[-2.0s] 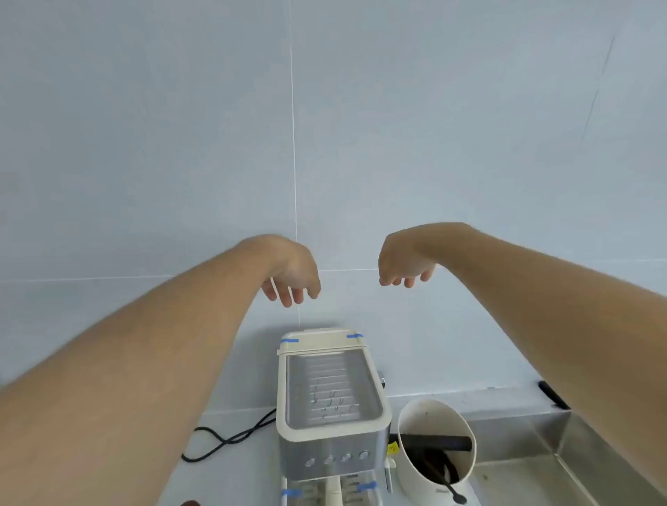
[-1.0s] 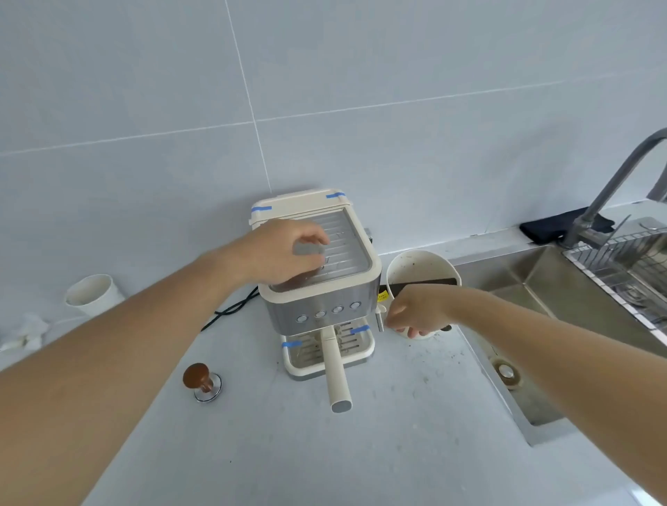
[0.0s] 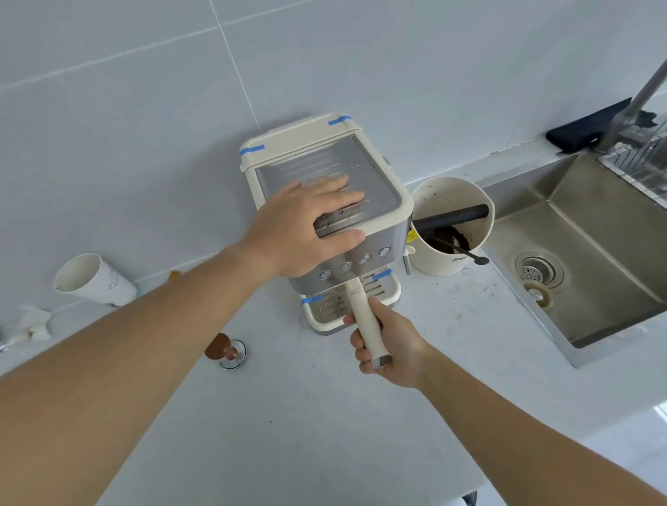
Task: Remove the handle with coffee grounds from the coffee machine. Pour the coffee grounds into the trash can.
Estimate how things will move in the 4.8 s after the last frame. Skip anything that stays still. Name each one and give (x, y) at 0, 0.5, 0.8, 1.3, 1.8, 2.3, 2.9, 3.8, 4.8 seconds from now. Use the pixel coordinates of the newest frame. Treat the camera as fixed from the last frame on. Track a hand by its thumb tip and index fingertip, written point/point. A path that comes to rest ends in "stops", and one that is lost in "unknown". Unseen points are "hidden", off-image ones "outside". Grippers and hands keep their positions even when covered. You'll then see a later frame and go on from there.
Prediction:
cream-handled portafilter: (364, 315) (313, 303) (281, 325) (249, 335) (262, 351) (325, 429) outside outside (573, 160)
left hand: (360, 232)/(362, 192) (361, 233)/(363, 191) (360, 231)/(363, 190) (360, 231)/(363, 192) (359, 230)/(362, 190) (359, 230)/(361, 190) (370, 226)/(364, 193) (403, 189)/(385, 160) (408, 186)/(386, 157)
right hand: (368, 299)/(348, 327) (364, 297)/(349, 331) (324, 316)/(315, 329) (277, 318)/(287, 314) (289, 339)/(301, 330) (332, 393)/(336, 375) (448, 402)/(429, 372) (520, 259)/(492, 248) (494, 236)/(484, 223)

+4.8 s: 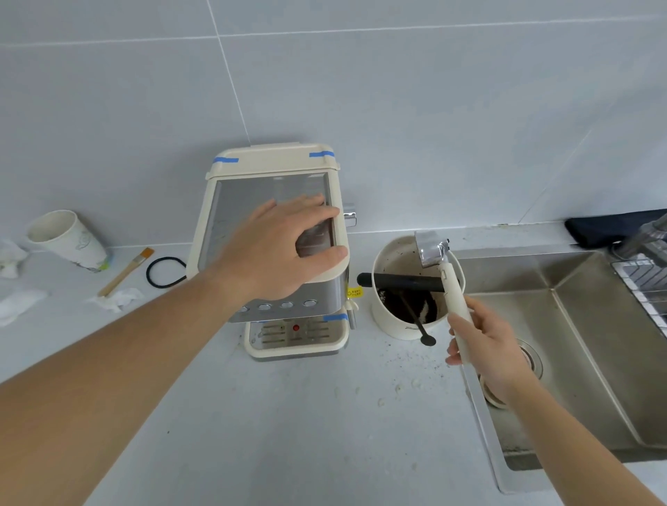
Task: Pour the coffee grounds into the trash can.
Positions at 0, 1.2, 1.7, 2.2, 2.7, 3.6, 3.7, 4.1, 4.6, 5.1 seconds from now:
cream-handled portafilter: (453, 294) (442, 286) (443, 286) (444, 287) (446, 284) (447, 286) (447, 286) (444, 286) (452, 287) (456, 306)
right hand: (450, 318)/(448, 300) (455, 315)/(456, 294) (455, 317)/(456, 297) (455, 318)/(456, 299) (454, 318)/(458, 301) (458, 315)/(460, 300) (460, 315)/(461, 299) (456, 316)/(458, 299) (456, 316)/(459, 306) (464, 321)/(438, 319)

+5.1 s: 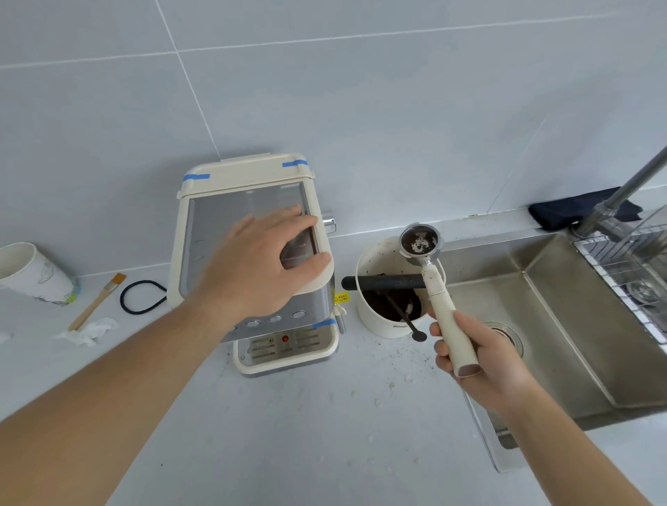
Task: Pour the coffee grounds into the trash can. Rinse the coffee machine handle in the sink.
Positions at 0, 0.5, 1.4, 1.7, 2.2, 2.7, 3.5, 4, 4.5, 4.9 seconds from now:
cream-handled portafilter: (440, 299) (446, 314) (612, 293) outside outside (651, 293) (629, 285) (642, 283) stops
left hand: (324, 252)/(317, 218) (324, 251)/(317, 218) (524, 269)/(523, 267) (642, 278)/(648, 291) outside (646, 272)/(660, 275) (627, 270)/(641, 274) (640, 268)/(659, 268) (645, 268)/(660, 266) (647, 267)/(663, 268)
right hand: (449, 313)/(424, 314) (451, 341)/(428, 327) (618, 323)/(595, 321) outside/(666, 329) outside outside (663, 206)/(659, 209) (664, 207)/(662, 211) (666, 209)/(663, 213) (666, 212)/(662, 216)

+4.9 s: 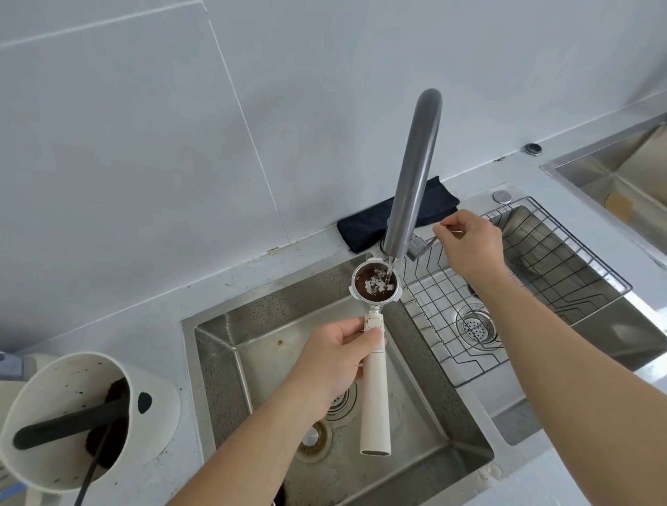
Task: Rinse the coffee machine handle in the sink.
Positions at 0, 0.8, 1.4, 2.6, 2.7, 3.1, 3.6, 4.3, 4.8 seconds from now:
cream-handled portafilter: (375, 356) (380, 354) (358, 367) (382, 338) (385, 341) (391, 351) (370, 360) (347, 339) (372, 333)
left hand: (380, 332)/(393, 335) (384, 326)/(396, 333) (376, 337)/(379, 356) (385, 320)/(398, 316) (388, 319)/(402, 322) (395, 320)/(410, 330) (387, 327)/(389, 340) (363, 315)/(378, 310) (377, 312)/(388, 313)

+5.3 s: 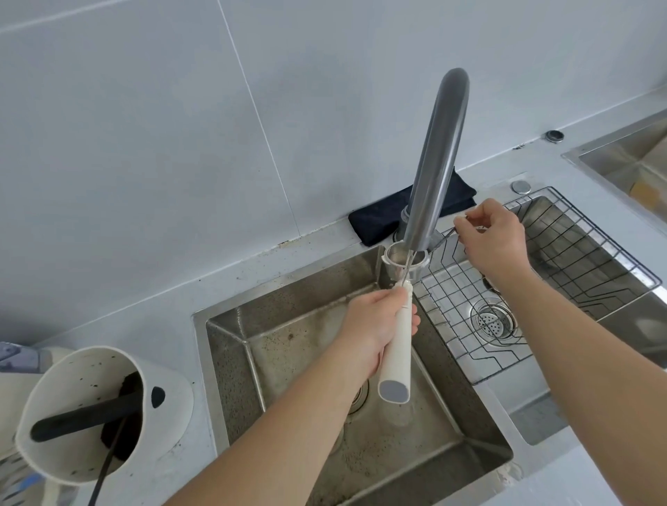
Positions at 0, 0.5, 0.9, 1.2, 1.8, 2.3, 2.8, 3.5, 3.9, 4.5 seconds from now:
cream-handled portafilter: (400, 319) (396, 315) (383, 350) (369, 359) (359, 329) (378, 318) (388, 303) (397, 299) (400, 312) (386, 349)
left hand: (409, 292)/(415, 300) (393, 281)/(412, 299) (397, 308)/(405, 339) (401, 342)/(398, 333) (380, 324)/(373, 287) (392, 308)/(391, 286) (392, 283)/(400, 278) (396, 276)/(401, 284) (403, 290)/(414, 298) (400, 326)/(398, 322)

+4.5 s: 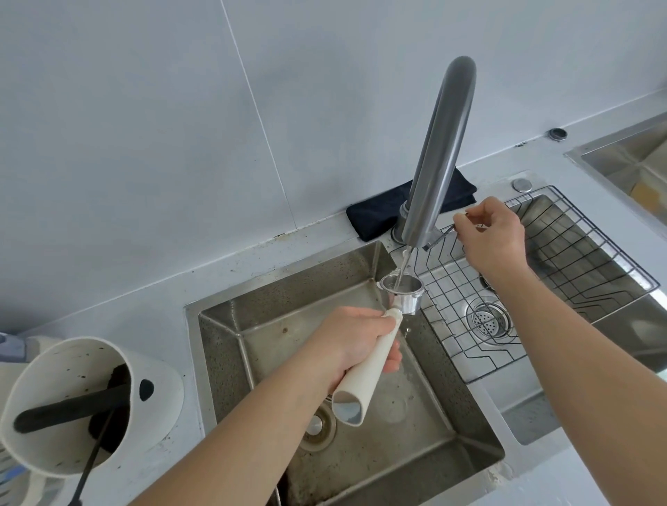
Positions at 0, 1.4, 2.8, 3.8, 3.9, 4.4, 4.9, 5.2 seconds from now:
cream-handled portafilter: (380, 346) (355, 323) (351, 339) (381, 347) (378, 357) (351, 359) (330, 332) (330, 331)
left hand: (395, 324)/(393, 319) (369, 314)/(379, 282) (366, 331)/(369, 300) (394, 324)/(404, 324) (394, 332)/(402, 329) (372, 345)/(373, 316) (341, 335)/(349, 301) (338, 335)/(348, 301)

